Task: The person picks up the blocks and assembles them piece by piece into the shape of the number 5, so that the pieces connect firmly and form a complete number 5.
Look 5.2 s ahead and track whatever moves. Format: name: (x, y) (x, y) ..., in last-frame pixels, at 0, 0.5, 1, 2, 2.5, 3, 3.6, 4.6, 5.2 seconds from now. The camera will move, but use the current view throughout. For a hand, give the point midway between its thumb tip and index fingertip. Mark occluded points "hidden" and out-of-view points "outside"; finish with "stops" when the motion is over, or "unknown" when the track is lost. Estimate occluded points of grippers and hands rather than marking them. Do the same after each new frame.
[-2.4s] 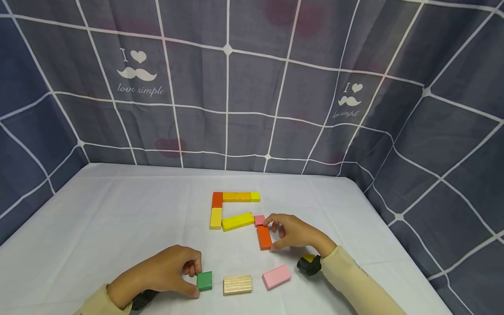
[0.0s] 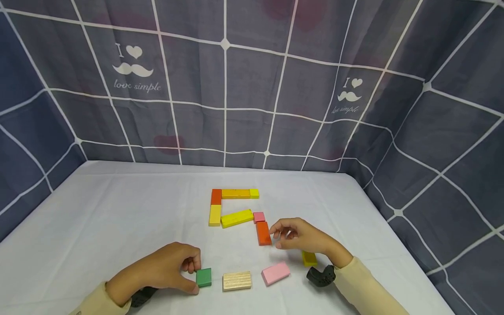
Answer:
light pink rectangular block: (276, 273) (276, 273) (276, 273) (269, 264) (262, 259) (258, 256) stops
right hand: (272, 244) (277, 266) (280, 275) (273, 266) (267, 263) (262, 260) (263, 257) stops

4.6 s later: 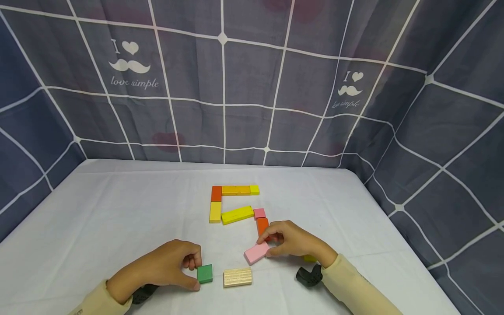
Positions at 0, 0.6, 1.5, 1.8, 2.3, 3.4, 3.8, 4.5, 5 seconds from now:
natural wood rectangular block: (238, 277) (238, 277) (238, 277) (238, 277) (238, 277) (237, 276) (235, 272) (234, 268) (235, 266)
right hand: (261, 253) (261, 252) (261, 252) (260, 253) (252, 266) (242, 281) (241, 277) (242, 272) (241, 270)

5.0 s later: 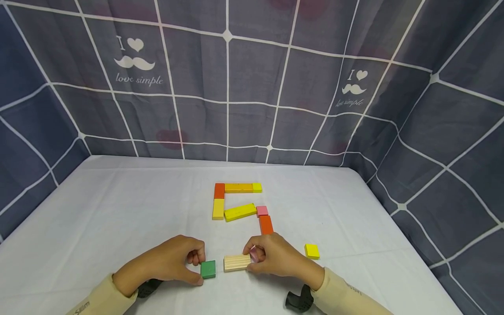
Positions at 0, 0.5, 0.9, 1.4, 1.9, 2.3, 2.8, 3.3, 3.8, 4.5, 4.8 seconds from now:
green square block: (208, 270) (208, 270) (208, 270) (210, 268) (211, 266) (211, 265) (213, 264) stops
small yellow square block: (312, 251) (312, 251) (312, 251) (312, 251) (312, 251) (312, 251) (312, 251) (312, 253) (310, 252) (303, 247) (295, 245)
left hand: (199, 279) (198, 279) (198, 279) (200, 276) (202, 275) (203, 274) (205, 273) stops
right hand: (244, 267) (244, 266) (253, 256) (284, 240) (302, 240) (310, 248) (315, 256) (316, 256) (316, 256) (308, 250) (298, 248)

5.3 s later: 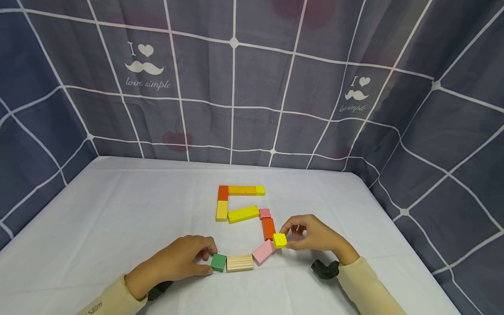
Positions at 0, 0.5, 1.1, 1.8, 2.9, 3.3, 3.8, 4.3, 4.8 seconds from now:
small yellow square block: (280, 240) (265, 236) (246, 233) (232, 237) stops
left hand: (211, 269) (210, 270) (210, 270) (209, 270) (210, 270) (210, 270) (211, 270) (210, 270) (209, 256)
right hand: (283, 244) (268, 240) (249, 237) (234, 240) (254, 236) (267, 240) (272, 248) stops

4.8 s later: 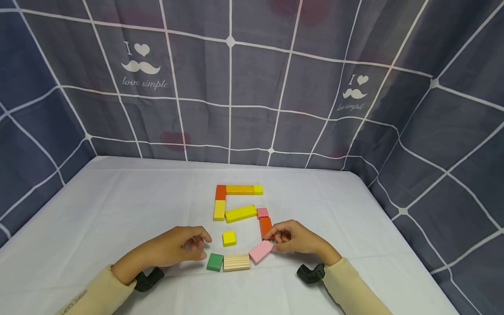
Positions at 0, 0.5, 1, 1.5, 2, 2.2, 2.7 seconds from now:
small yellow square block: (229, 238) (229, 238) (230, 238) (227, 238) (206, 240) (202, 246) (204, 250)
left hand: (205, 255) (221, 237) (224, 245) (220, 246) (202, 247) (198, 252) (199, 256)

